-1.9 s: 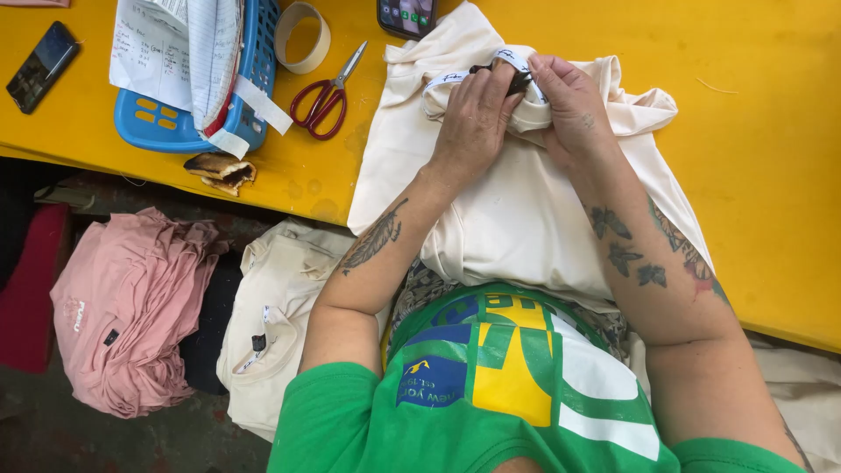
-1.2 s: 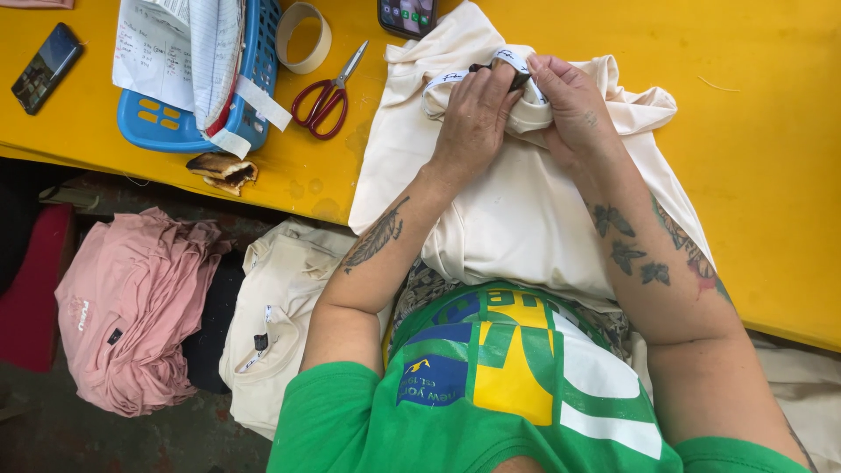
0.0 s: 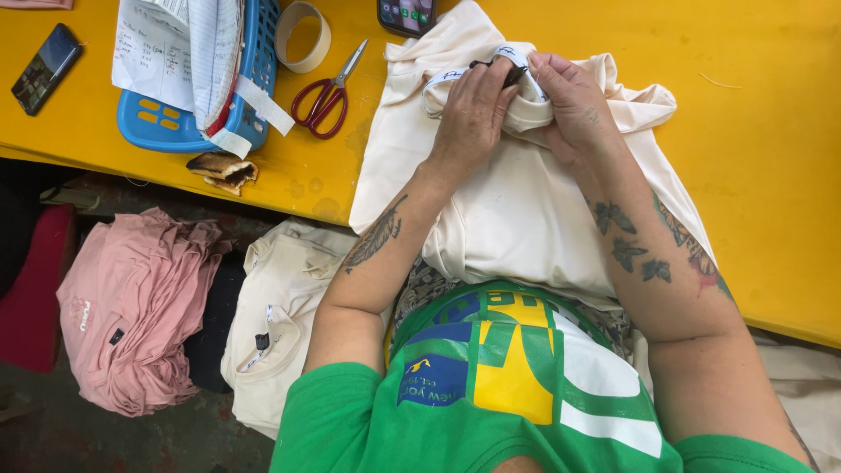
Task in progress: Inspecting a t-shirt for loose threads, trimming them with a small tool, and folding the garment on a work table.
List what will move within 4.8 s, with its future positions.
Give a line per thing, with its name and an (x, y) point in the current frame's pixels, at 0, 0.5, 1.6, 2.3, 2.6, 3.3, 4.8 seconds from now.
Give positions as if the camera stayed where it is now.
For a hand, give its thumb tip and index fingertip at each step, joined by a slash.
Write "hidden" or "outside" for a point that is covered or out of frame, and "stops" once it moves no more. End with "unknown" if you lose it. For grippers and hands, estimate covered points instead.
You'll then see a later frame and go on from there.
small black thread snips: (513, 78) (479, 85) (476, 105) (478, 110) (484, 105) (486, 106) (516, 92)
left hand: (511, 89)/(512, 63) (508, 81)/(498, 60) (507, 89)/(507, 90) (510, 103)/(513, 102) (510, 90)/(514, 83) stops

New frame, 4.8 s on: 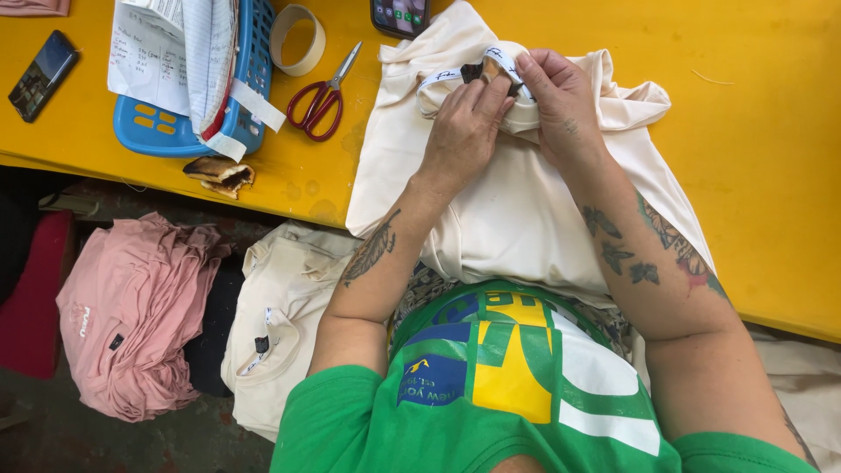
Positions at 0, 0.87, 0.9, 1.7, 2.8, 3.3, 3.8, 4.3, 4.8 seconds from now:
cream FUBU t-shirt: (516, 177) (516, 176) (515, 176) (518, 176) (513, 157) (506, 164) (506, 166) (508, 168) (512, 172)
small black thread snips: (511, 92) (507, 89) (506, 89) (513, 91) (488, 45) (472, 46) (455, 30) (488, 67) (471, 54)
left hand: (509, 102)/(509, 80) (507, 103)/(503, 80) (507, 102)/(502, 77) (510, 104)/(511, 84) (519, 34)/(515, 28) (510, 34)/(500, 35) (487, 21)/(487, 13) (518, 53)/(519, 51) (500, 53)/(498, 8)
right hand: (520, 57)/(515, 65) (519, 55)/(514, 65) (519, 55)/(515, 64) (526, 51)/(520, 63) (552, 35)/(544, 62) (549, 43)/(539, 46) (535, 63)/(527, 58) (545, 48)/(540, 53) (541, 49)/(517, 37)

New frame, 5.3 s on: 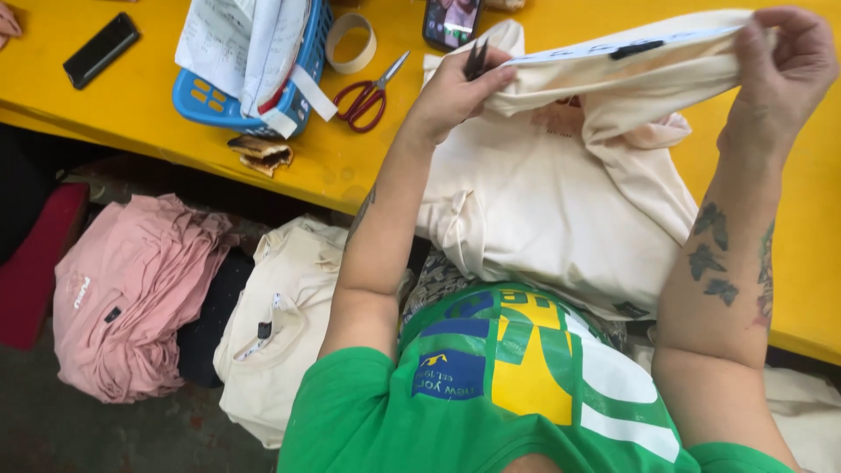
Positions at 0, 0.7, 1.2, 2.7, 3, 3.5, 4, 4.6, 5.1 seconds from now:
cream FUBU t-shirt: (559, 171) (544, 191) (556, 190) (584, 193) (685, 1) (581, 245) (608, 160) (588, 144) (578, 155)
small black thread snips: (476, 62) (453, 39) hidden (468, 98) (468, 144) (467, 212) (517, 98) (556, 9) (566, 21)
left hand: (515, 71)/(516, 74) (504, 39)/(477, 59) (505, 4)/outside (478, 110)/(494, 100) (583, 50)/(621, 24) (478, 228)/(493, 228) outside (575, 14)/(577, 17) (583, 20)/(587, 28)
right hand: (746, 21)/(764, 20) (595, 149)/(612, 156) (572, 162)/(604, 138) (734, 86)/(726, 82) outside (695, 324)/(649, 316) (713, 90)/(729, 98) (668, 9)/(657, 10) (631, 26)/(640, 18)

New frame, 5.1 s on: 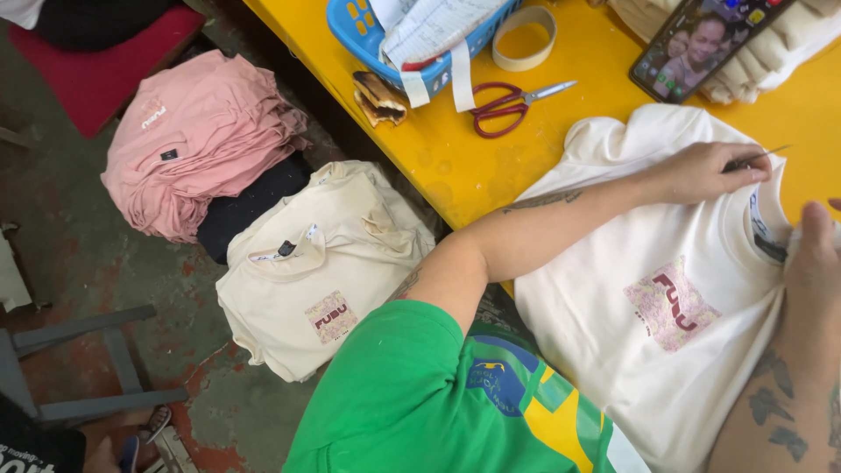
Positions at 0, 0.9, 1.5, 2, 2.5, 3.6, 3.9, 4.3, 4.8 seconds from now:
cream FUBU t-shirt: (664, 289) (668, 291) (677, 281) (673, 283) (683, 283) (676, 289) (676, 307) (678, 302) (680, 286)
small black thread snips: (749, 160) (749, 159) (761, 149) (758, 160) (768, 158) (815, 204) outside (830, 216) (828, 189)
left hand: (769, 174)/(766, 180) (767, 174)/(763, 180) (777, 163)/(786, 160) (770, 171)/(773, 175) (780, 169)/(788, 168) (833, 213)/outside outside outside (826, 198)/outside
right hand: (813, 206)/(829, 203) outside/(821, 207) unknown

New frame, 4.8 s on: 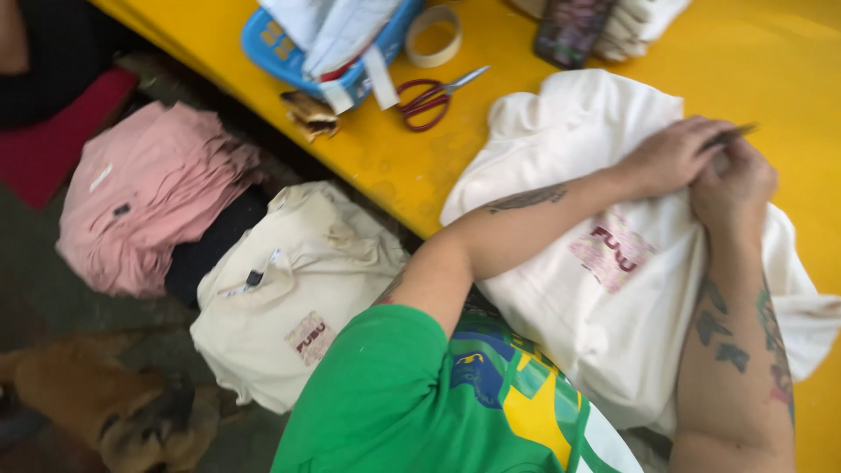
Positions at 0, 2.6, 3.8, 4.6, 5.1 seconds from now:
cream FUBU t-shirt: (624, 250) (610, 212) (621, 229) (616, 226) (615, 233)
small black thread snips: (724, 137) hidden (714, 154) (714, 159) (716, 164)
left hand: (724, 145)/(741, 129) (710, 92)/(692, 91) (724, 161)/(738, 148) (725, 165)/(747, 149) (725, 169)/(745, 153)
right hand: (705, 151)/(708, 141) (710, 136)/(701, 148) (700, 158)/(707, 154) (698, 164)/(697, 167) (696, 169)/(696, 167)

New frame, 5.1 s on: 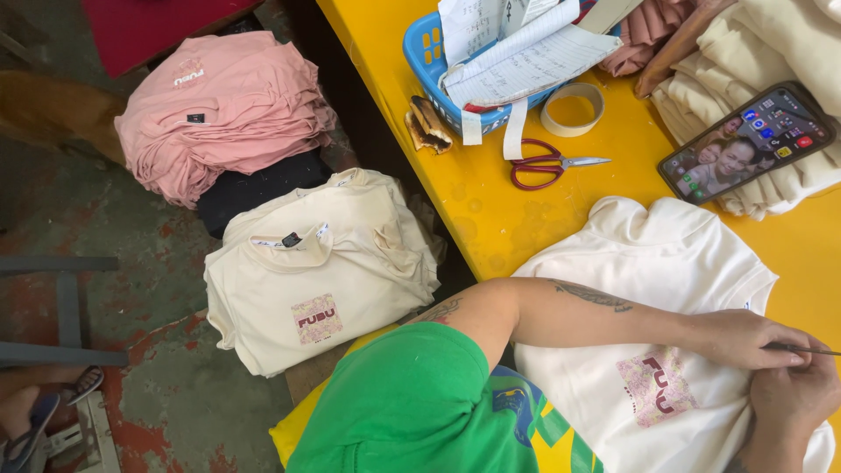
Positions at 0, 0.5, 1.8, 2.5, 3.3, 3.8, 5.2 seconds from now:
cream FUBU t-shirt: (660, 361) (662, 376) (673, 385) (679, 386) (677, 383) stops
small black thread snips: (795, 348) (786, 341) (789, 320) stops
left hand: (805, 359)/(829, 352) (796, 357)/(807, 351) (811, 338)/(814, 338) (810, 338)/(815, 338) (810, 339)/(814, 336) stops
right hand: (775, 344)/(775, 342) (776, 339)/(777, 336) (799, 337)/(797, 315) stops

